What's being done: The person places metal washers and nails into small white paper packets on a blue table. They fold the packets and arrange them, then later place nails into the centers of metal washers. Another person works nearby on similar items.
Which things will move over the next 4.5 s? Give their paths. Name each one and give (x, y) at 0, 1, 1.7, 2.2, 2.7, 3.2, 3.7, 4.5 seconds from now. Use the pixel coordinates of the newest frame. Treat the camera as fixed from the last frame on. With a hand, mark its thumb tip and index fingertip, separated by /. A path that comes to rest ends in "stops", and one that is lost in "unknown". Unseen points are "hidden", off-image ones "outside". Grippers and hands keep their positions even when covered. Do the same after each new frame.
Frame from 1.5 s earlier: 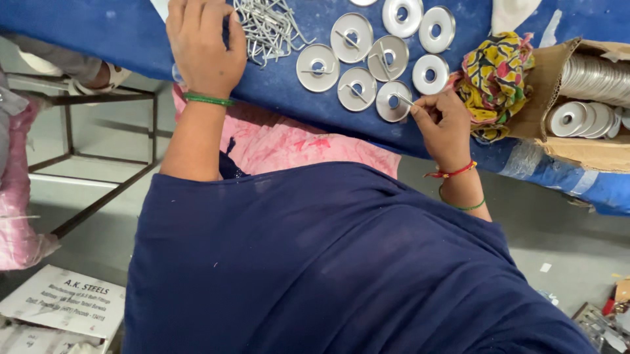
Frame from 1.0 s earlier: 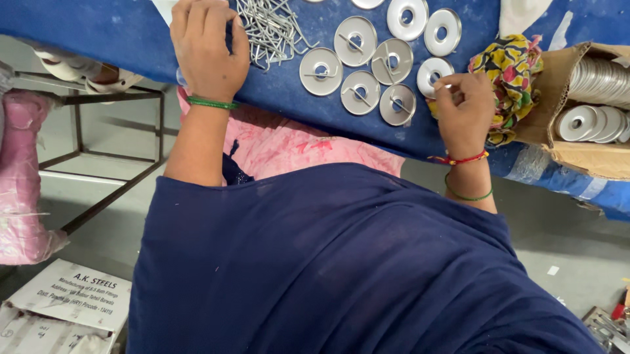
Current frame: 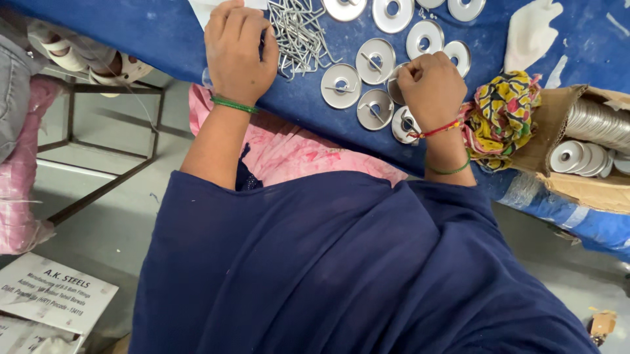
L-shaped metal nail: (408, 65) (412, 42) (412, 42) (412, 42) (412, 42) (412, 42) (412, 42) hidden
L-shaped metal nail: hidden hidden (309, 48) (393, 8) (378, 11) (388, 7) (380, 10) hidden
L-shaped metal nail: hidden hidden hidden hidden hidden hidden (310, 55) (326, 54)
left hand: (268, 33)/(266, 25) (262, 31)/(256, 26) stops
right hand: (403, 69)/(413, 74) (313, 42)/(316, 15) (306, 51)/(312, 47) (401, 3)/(404, 2) outside (396, 10)/(402, 1) (312, 58)/(322, 49) (333, 37)/(336, 33)

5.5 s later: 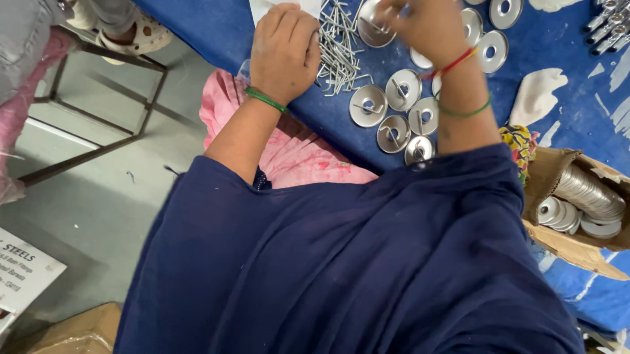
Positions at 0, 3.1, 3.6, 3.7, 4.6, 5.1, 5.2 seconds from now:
L-shaped metal nail: hidden hidden hidden hidden (369, 45) (402, 54) (434, 73)

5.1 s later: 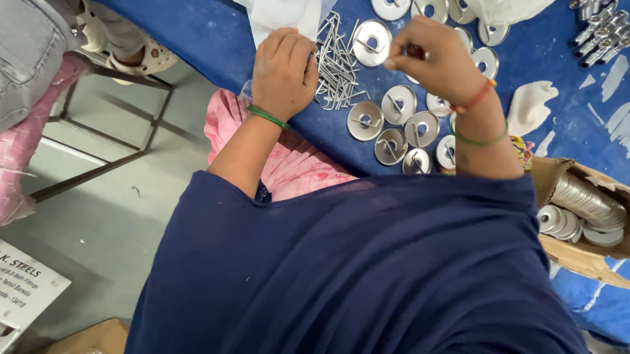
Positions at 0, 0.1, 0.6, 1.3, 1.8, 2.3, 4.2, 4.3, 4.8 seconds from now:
L-shaped metal nail: (390, 63) (420, 79) (518, 193) (513, 107) (495, 98) hidden hidden hidden hidden
left hand: (312, 58)/(312, 47) (314, 58)/(313, 47) (327, 52)/(328, 41) (323, 58)/(325, 47) (317, 57)/(320, 47) (313, 56)/(316, 46) (317, 55)/(319, 47) stops
right hand: (392, 66)/(399, 60) (416, 81)/(426, 80) (520, 203)/(514, 197) (515, 116)/(520, 110) (498, 101)/(500, 93) (369, 97)/(367, 91) (405, 69)/(409, 60) (346, 103)/(358, 81) (351, 72)/(356, 74)

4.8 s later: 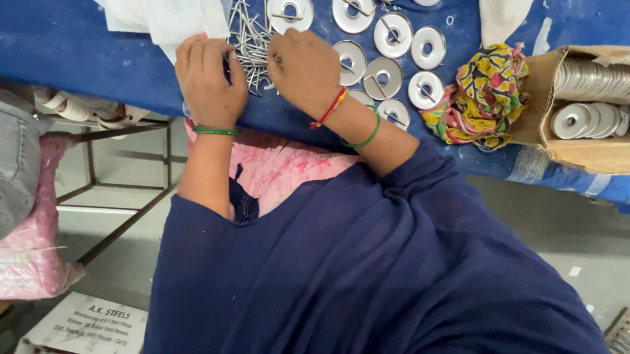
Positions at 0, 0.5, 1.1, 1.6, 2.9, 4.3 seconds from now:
L-shaped metal nail: (275, 61) (427, 36) (420, 48) stops
left hand: (233, 54)/(228, 47) (232, 56)/(226, 50) (232, 54)/(227, 47) (192, 67)/(177, 58) (356, 104)/(353, 83) (299, 120)/(296, 120)
right hand: (271, 56)/(276, 56) (435, 39)/(435, 36) (459, 58)/(461, 59) (392, 109)/(394, 90) outside (339, 125)/(351, 129)

